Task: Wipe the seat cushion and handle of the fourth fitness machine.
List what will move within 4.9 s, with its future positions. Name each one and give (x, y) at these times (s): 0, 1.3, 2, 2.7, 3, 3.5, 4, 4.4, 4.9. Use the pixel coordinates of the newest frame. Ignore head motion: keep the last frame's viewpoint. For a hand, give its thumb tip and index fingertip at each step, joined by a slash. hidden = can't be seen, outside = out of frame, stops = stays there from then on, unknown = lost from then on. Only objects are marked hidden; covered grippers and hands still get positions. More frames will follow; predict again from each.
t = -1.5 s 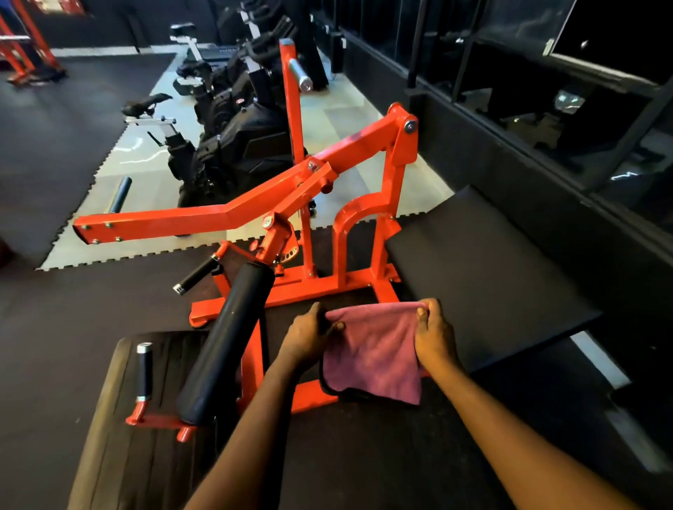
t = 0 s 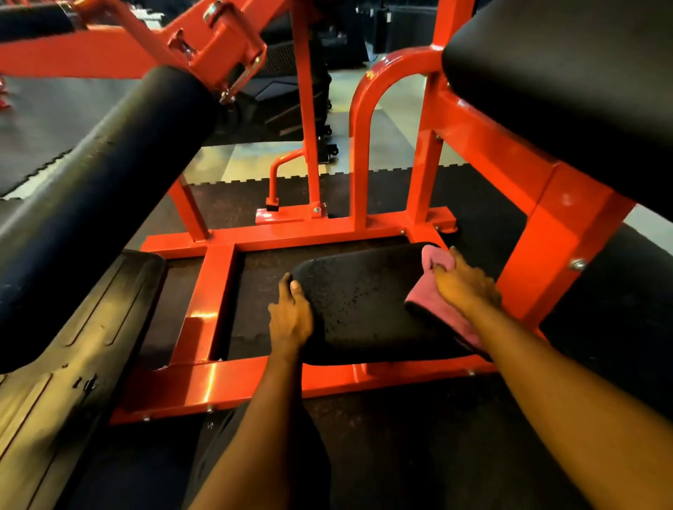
pink cleaning cloth: (440, 297) (432, 285) (426, 268) (434, 267) (423, 277) (429, 295) (442, 284) (446, 321) (424, 292)
right hand: (439, 264)/(449, 255) (430, 252)/(445, 249) (411, 243)/(419, 242) (417, 247)/(430, 236) (385, 267)/(392, 253) (390, 289)/(385, 263) (422, 252)/(455, 260) (423, 295)/(446, 274) (391, 280)/(397, 258)

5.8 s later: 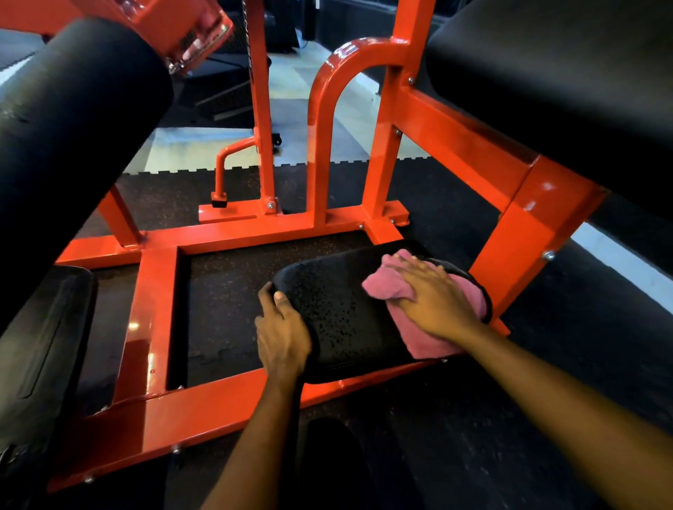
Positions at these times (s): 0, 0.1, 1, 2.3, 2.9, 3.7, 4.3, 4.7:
pink cleaning cloth: (424, 305) (424, 274) (411, 293) (427, 326) (376, 285) (358, 269) (426, 305) (400, 303)
left hand: (275, 294)/(271, 284) (275, 294)/(271, 284) (274, 295)/(272, 286) (274, 295)/(270, 284) (274, 295)/(267, 283) (265, 297)/(267, 284) (272, 292)/(270, 283) (316, 274)/(336, 202)
right hand: (395, 286)/(388, 259) (412, 254)/(415, 241) (384, 294)/(379, 265) (411, 319)/(409, 293) (339, 269)/(350, 245) (326, 252)/(337, 233) (391, 288)/(395, 273) (395, 273)/(400, 249)

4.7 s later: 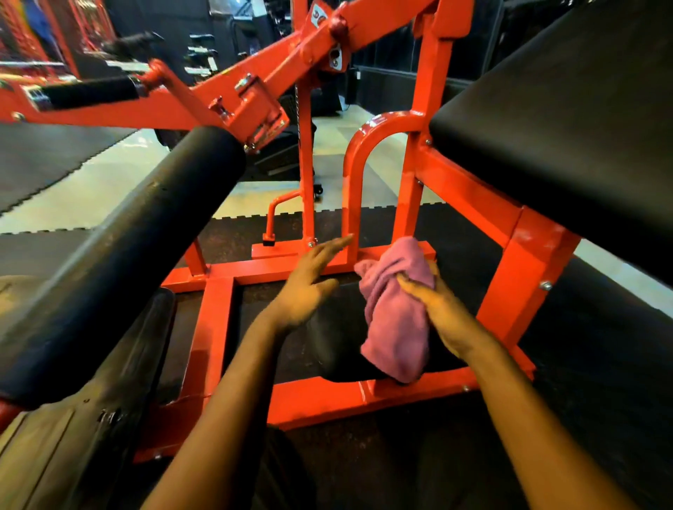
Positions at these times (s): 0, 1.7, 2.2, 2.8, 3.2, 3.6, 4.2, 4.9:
pink cleaning cloth: (396, 308) (332, 305) (333, 305) (336, 296) (325, 322) (343, 300) (334, 324) (333, 313)
left hand: (337, 285)/(351, 236) (340, 287)/(325, 278) (336, 284)/(324, 279) (363, 280)/(348, 278) (332, 311)/(317, 294) (377, 298)/(371, 283) (337, 320)/(322, 297) (338, 316)/(324, 294)
right hand: (390, 284)/(399, 270) (459, 329)/(487, 346) (457, 329)/(485, 344) stops

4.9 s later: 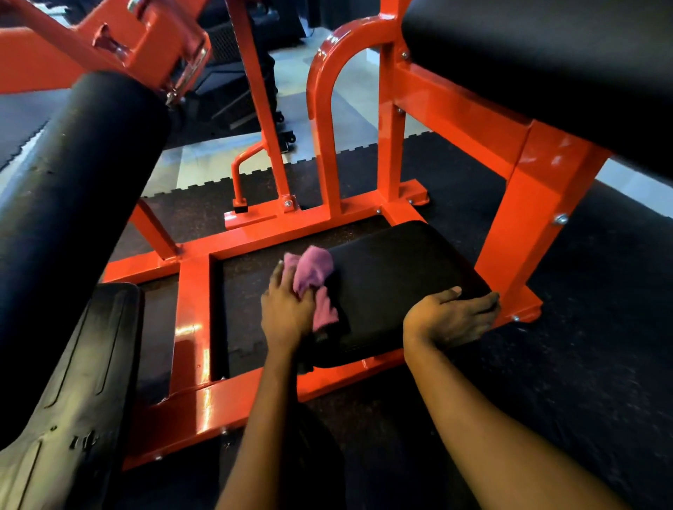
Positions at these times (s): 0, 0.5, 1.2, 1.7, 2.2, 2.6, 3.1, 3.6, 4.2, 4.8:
pink cleaning cloth: (312, 289) (305, 285) (397, 292) (355, 332) (401, 318) (417, 312) (466, 295) (476, 283) (499, 294) (409, 223)
left hand: (317, 293)/(299, 268) (340, 274)/(331, 250) (369, 247)/(377, 238) (311, 249)/(311, 251) (307, 252)/(304, 247) (306, 253)/(304, 247) (305, 253)/(304, 251) (303, 252)/(303, 253) (302, 253)/(302, 258) (299, 251)/(303, 264)
right hand: (456, 290)/(489, 294) (456, 287)/(479, 292) (430, 266)/(475, 280) (367, 332)/(414, 325) (422, 313)/(464, 326) (415, 287)/(479, 311) (465, 284)/(499, 287) (461, 244)/(466, 239) (488, 258)/(500, 243) (376, 213)/(387, 225)

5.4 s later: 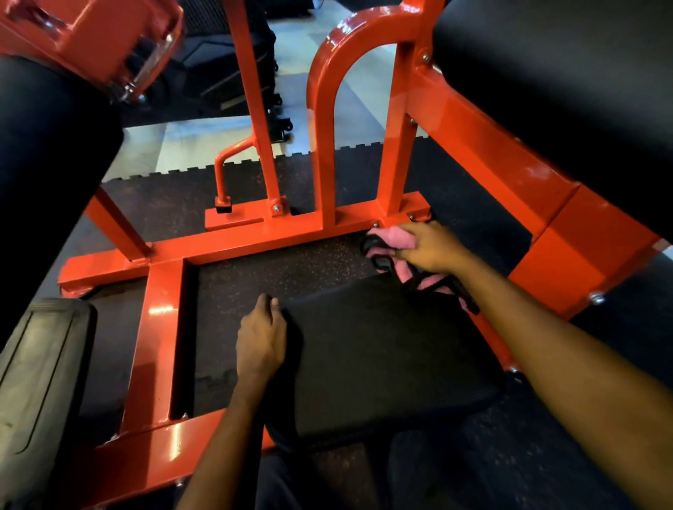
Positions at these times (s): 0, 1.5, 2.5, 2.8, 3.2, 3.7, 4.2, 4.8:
pink cleaning cloth: (410, 263) (252, 345) (313, 412) (449, 390) (399, 322) (367, 392) (357, 427) (312, 385)
left hand: (274, 301)/(277, 315) (146, 390)/(166, 380) (249, 363)/(256, 353) (261, 372)/(266, 352) (265, 381)/(255, 334) (252, 376)/(263, 356) (325, 407)/(309, 382) (289, 223)/(371, 203)
right hand: (387, 242)/(390, 226) (236, 384)/(239, 343) (308, 466)/(276, 425) (440, 424)/(440, 379) (394, 339)/(388, 305) (318, 442)/(330, 374) (376, 370)/(395, 386) (484, 293)/(451, 235)

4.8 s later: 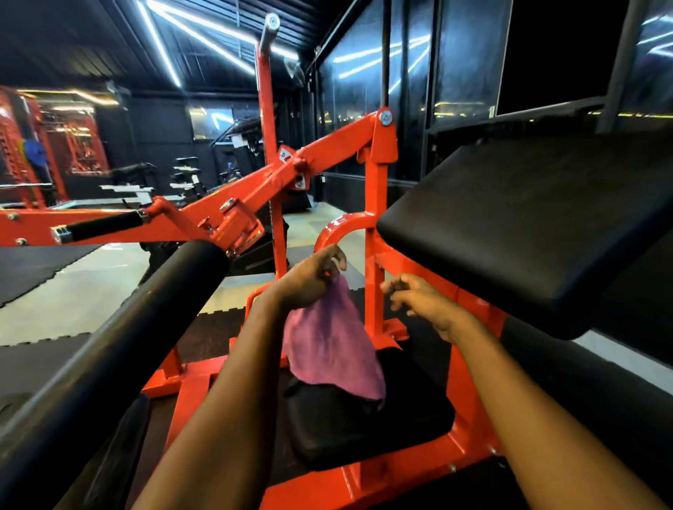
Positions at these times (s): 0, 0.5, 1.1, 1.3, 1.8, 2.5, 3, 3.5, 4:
pink cleaning cloth: (331, 342) (349, 318) (322, 303) (315, 295) (300, 284) (302, 292) (300, 324) (307, 327) (169, 352)
left hand: (323, 281)/(347, 269) (316, 296)/(316, 277) (268, 279)/(257, 267) (248, 261)/(242, 258) (212, 231)/(207, 237) (209, 237)/(198, 249) (286, 261)/(279, 272) (259, 309)/(271, 271) (137, 310)/(115, 323)
right hand: (393, 306)/(378, 288) (366, 269)/(378, 275) (403, 266)/(400, 264) (391, 270)/(401, 267) (369, 255)/(379, 262) (391, 251)/(388, 261) (317, 256)/(322, 257) (305, 276)/(293, 260) (194, 310)/(192, 287)

